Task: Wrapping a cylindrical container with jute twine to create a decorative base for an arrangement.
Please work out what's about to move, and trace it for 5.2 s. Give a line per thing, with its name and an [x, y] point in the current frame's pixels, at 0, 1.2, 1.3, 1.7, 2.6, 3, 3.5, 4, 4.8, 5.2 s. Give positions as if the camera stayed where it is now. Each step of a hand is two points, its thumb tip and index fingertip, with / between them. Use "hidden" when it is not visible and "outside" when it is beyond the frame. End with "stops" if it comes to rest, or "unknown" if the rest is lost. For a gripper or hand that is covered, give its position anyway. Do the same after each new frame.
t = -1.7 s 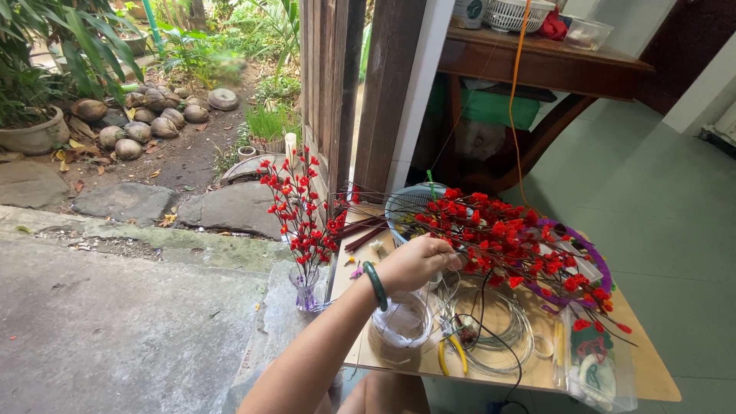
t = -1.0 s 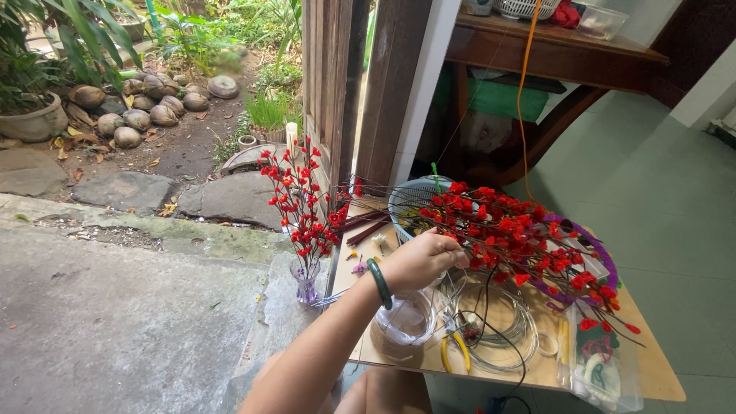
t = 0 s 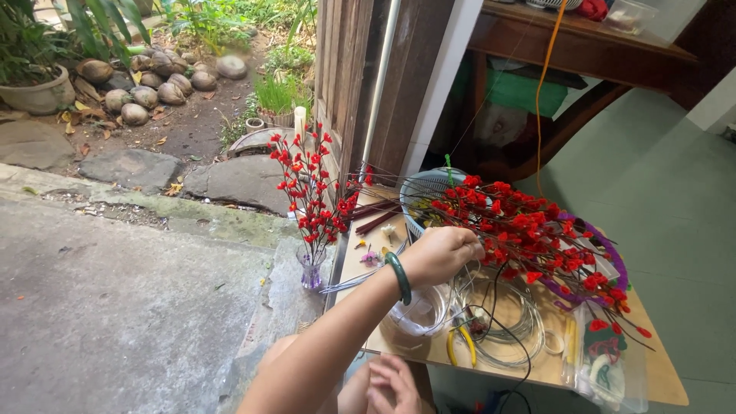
jute-wrapped container with wire frame: [417, 319] [420, 324] [421, 323] [413, 321] [413, 351] [381, 344] [387, 356] [387, 362] stops
left hand: [478, 245]/[483, 256] [488, 237]/[459, 247] [494, 242]/[459, 248] [379, 325]/[364, 255] [388, 376]/[377, 306] [376, 388]/[351, 317] [397, 413]/[364, 350] [402, 412]/[367, 346] stops

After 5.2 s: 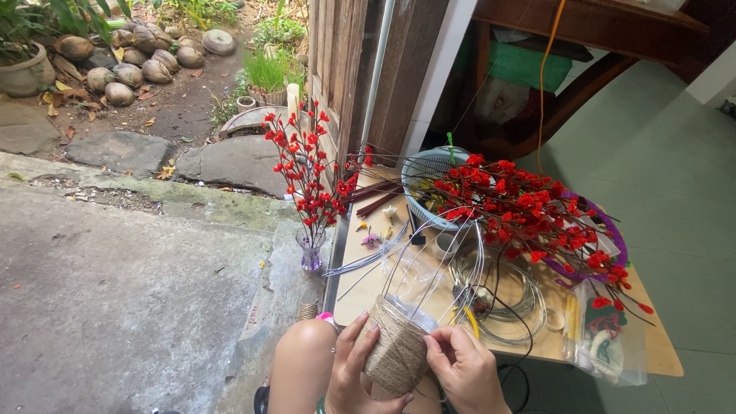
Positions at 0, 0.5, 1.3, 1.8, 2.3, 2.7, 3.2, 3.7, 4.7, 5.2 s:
left hand: [411, 394]/[375, 332] [416, 393]/[370, 335] [396, 392]/[367, 340] [387, 370]/[367, 341] [391, 380]/[366, 343] [384, 376]/[366, 344] [383, 371]/[367, 343] [350, 350]/[346, 324] [343, 348]/[354, 320] [403, 378]/[379, 344]
right hand: [430, 341]/[429, 341] [426, 352]/[430, 347] [426, 354]/[426, 353] [423, 353]/[427, 353] [421, 355]/[425, 353] [423, 353]/[425, 357] [425, 354]/[424, 355] [426, 354]/[424, 356] [427, 351]/[426, 350] [426, 364]/[435, 348]

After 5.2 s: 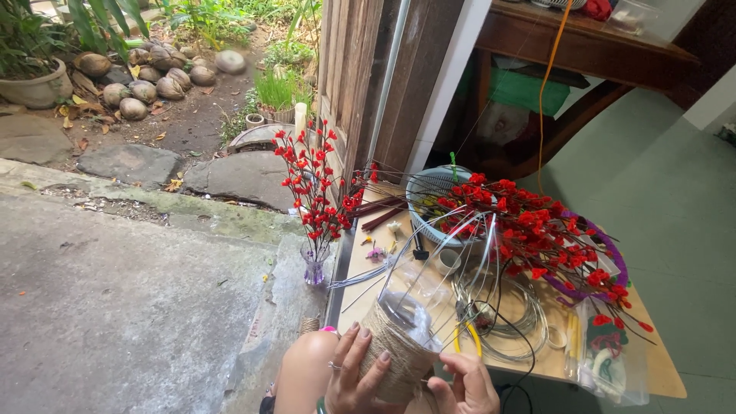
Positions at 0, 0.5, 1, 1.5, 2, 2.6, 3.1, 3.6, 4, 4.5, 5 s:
jute-wrapped container with wire frame: [398, 348] [397, 324] [403, 324] [405, 329] [404, 332] [406, 336] [406, 339] [406, 340] [406, 340] [404, 338] [401, 328]
left hand: [408, 391]/[384, 356] [407, 357]/[417, 351] [405, 371]/[426, 380] [407, 372]/[422, 379] [407, 372]/[414, 364] [412, 389]/[403, 353] [418, 378]/[395, 352] [417, 377]/[396, 352] [416, 378]/[394, 354] [416, 379]/[390, 351] [404, 346]/[416, 323]
right hand: [431, 376]/[439, 362] [411, 377]/[432, 366] [417, 365]/[421, 366] [444, 371]/[449, 379] [439, 376]/[437, 378] [436, 363]/[443, 349] [432, 351]/[440, 333] [433, 354]/[440, 323] [441, 347]/[434, 335] [432, 347]/[425, 343] [423, 332]/[420, 338]

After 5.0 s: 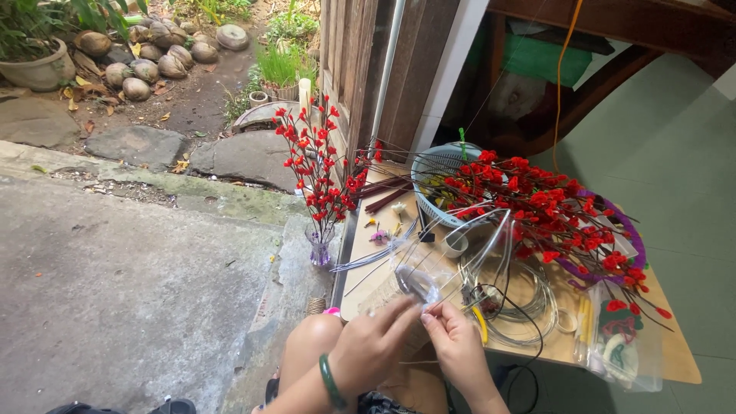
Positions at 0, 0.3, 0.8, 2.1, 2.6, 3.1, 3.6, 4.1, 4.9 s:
jute-wrapped container with wire frame: [403, 313] [400, 320] [406, 353] [401, 360] [403, 346] [401, 335] [396, 334] [403, 351] [407, 309]
left hand: [404, 332]/[417, 308] [397, 327]/[400, 318] [394, 333]/[387, 331] [395, 347]/[378, 331] [396, 339]/[374, 323] [390, 319]/[375, 297] [396, 323]/[392, 321] [389, 334]/[387, 331] [380, 316]/[377, 319]
right hand: [425, 316]/[422, 322] [415, 321]/[413, 319] [449, 334]/[459, 319] [434, 357]/[427, 352] [431, 350]/[423, 347] [424, 326]/[420, 332] [424, 329]/[428, 313] [447, 339]/[448, 347] [432, 335]/[427, 329]

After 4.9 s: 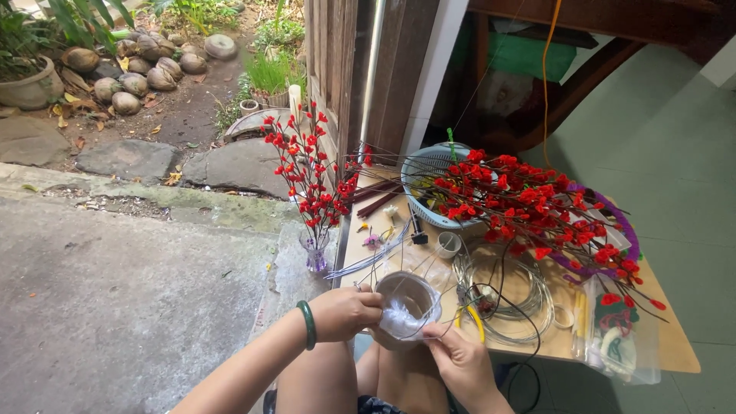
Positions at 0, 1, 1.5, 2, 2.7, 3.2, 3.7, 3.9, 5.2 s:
jute-wrapped container with wire frame: [403, 313] [406, 303] [405, 336] [410, 364] [396, 374] [383, 383] [381, 383] [385, 379] [391, 341]
left hand: [376, 321]/[373, 324] [405, 329]/[396, 326] [394, 318]/[388, 322] [398, 335]/[382, 337] [373, 334]/[360, 332] [352, 342]/[355, 339] [352, 340]/[360, 338] [359, 334]/[373, 330] [384, 390]/[343, 327]
right hand: [429, 338]/[423, 333] [426, 333]/[418, 322] [446, 326]/[447, 326] [456, 339]/[464, 328] [453, 343]/[465, 338] [439, 365]/[422, 344] [430, 369]/[426, 343] [440, 369]/[409, 354] [439, 348]/[443, 354]

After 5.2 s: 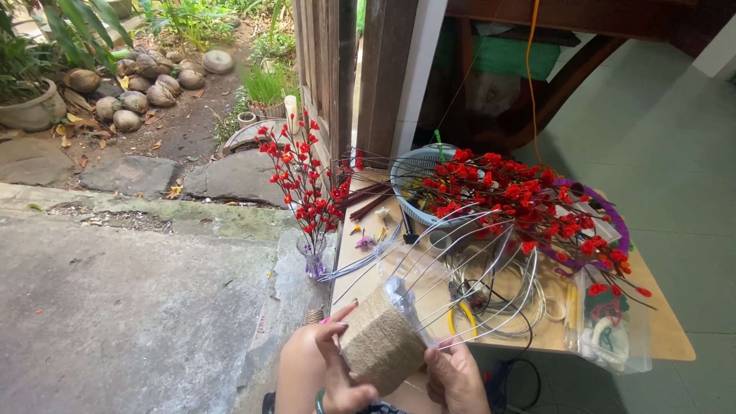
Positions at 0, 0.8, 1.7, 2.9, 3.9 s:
jute-wrapped container with wire frame: [382, 338] [374, 338] [384, 350] [389, 353] [425, 374]
left hand: [374, 385]/[333, 326] [361, 356]/[336, 322] [353, 347]/[361, 323] [347, 345]/[378, 321] [383, 380]/[391, 376]
right hand: [430, 344]/[436, 350] [436, 354]/[437, 364] [435, 347]/[447, 355] [432, 341]/[436, 316] [475, 351]/[471, 344]

